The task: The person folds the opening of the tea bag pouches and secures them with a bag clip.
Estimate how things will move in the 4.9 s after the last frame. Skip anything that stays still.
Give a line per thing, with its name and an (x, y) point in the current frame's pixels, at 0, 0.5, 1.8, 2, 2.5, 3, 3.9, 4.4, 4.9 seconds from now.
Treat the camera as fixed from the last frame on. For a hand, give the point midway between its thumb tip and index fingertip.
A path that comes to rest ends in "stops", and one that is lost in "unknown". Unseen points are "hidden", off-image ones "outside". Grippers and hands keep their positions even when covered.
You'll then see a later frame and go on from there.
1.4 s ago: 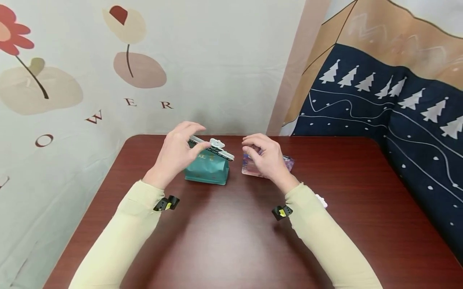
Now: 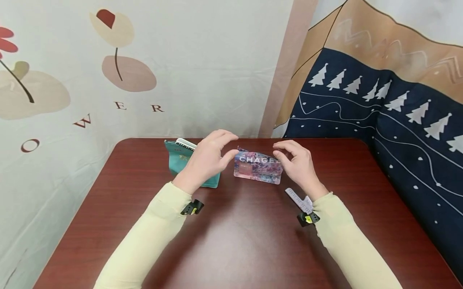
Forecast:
left hand: (232, 146) (240, 149) (252, 153) (253, 153) (255, 155) (256, 157) (256, 158) (256, 158) (259, 160)
right hand: (268, 150) (274, 154) (274, 161) (274, 161) (272, 161) (272, 163) (269, 167) (268, 164) (266, 163)

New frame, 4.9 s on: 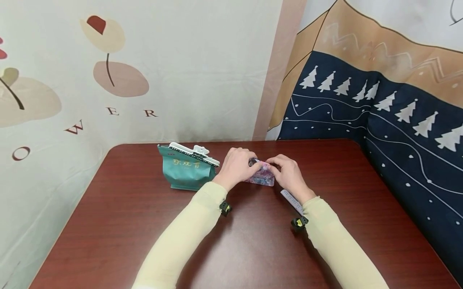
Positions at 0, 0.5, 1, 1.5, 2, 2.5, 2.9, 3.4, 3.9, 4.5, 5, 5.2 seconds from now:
right hand: (260, 165) (260, 165) (260, 165) (262, 167) (262, 165) (265, 168) (265, 167) (265, 168) (266, 169) (273, 172) (282, 179) (284, 182)

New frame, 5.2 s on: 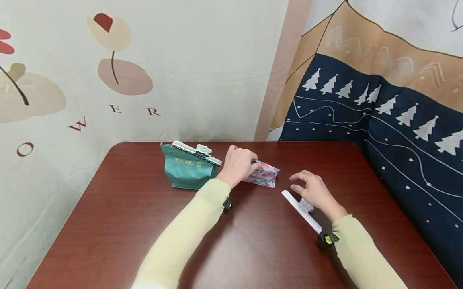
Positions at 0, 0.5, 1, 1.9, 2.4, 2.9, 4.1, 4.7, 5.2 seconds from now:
long pale lavender bag clip: (302, 210) (302, 210) (302, 209) (301, 204) (303, 197) (301, 188) (296, 173) stops
right hand: (285, 183) (292, 193) (298, 202) (301, 204) (301, 196) (299, 186) (295, 170) stops

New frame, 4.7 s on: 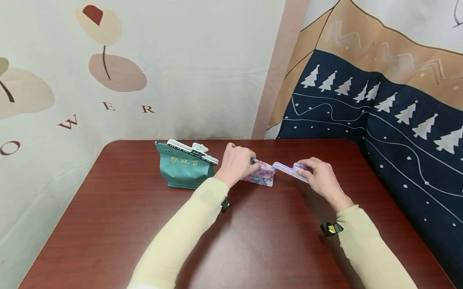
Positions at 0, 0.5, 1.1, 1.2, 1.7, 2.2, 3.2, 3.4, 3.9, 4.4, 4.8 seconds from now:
long pale lavender bag clip: (294, 172) (294, 172) (294, 172) (294, 172) (292, 172) (291, 172) (287, 171) stops
right hand: (292, 168) (292, 168) (292, 170) (293, 170) (290, 169) (288, 168) (284, 168) stops

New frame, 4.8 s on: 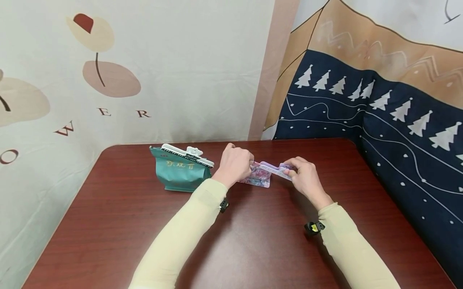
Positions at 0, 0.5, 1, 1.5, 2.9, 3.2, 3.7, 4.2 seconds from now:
long pale lavender bag clip: (280, 171) (278, 170) (274, 169) (274, 169) (271, 169) (268, 168) stops
right hand: (277, 168) (276, 167) (271, 165) (271, 165) (269, 165) (266, 165) stops

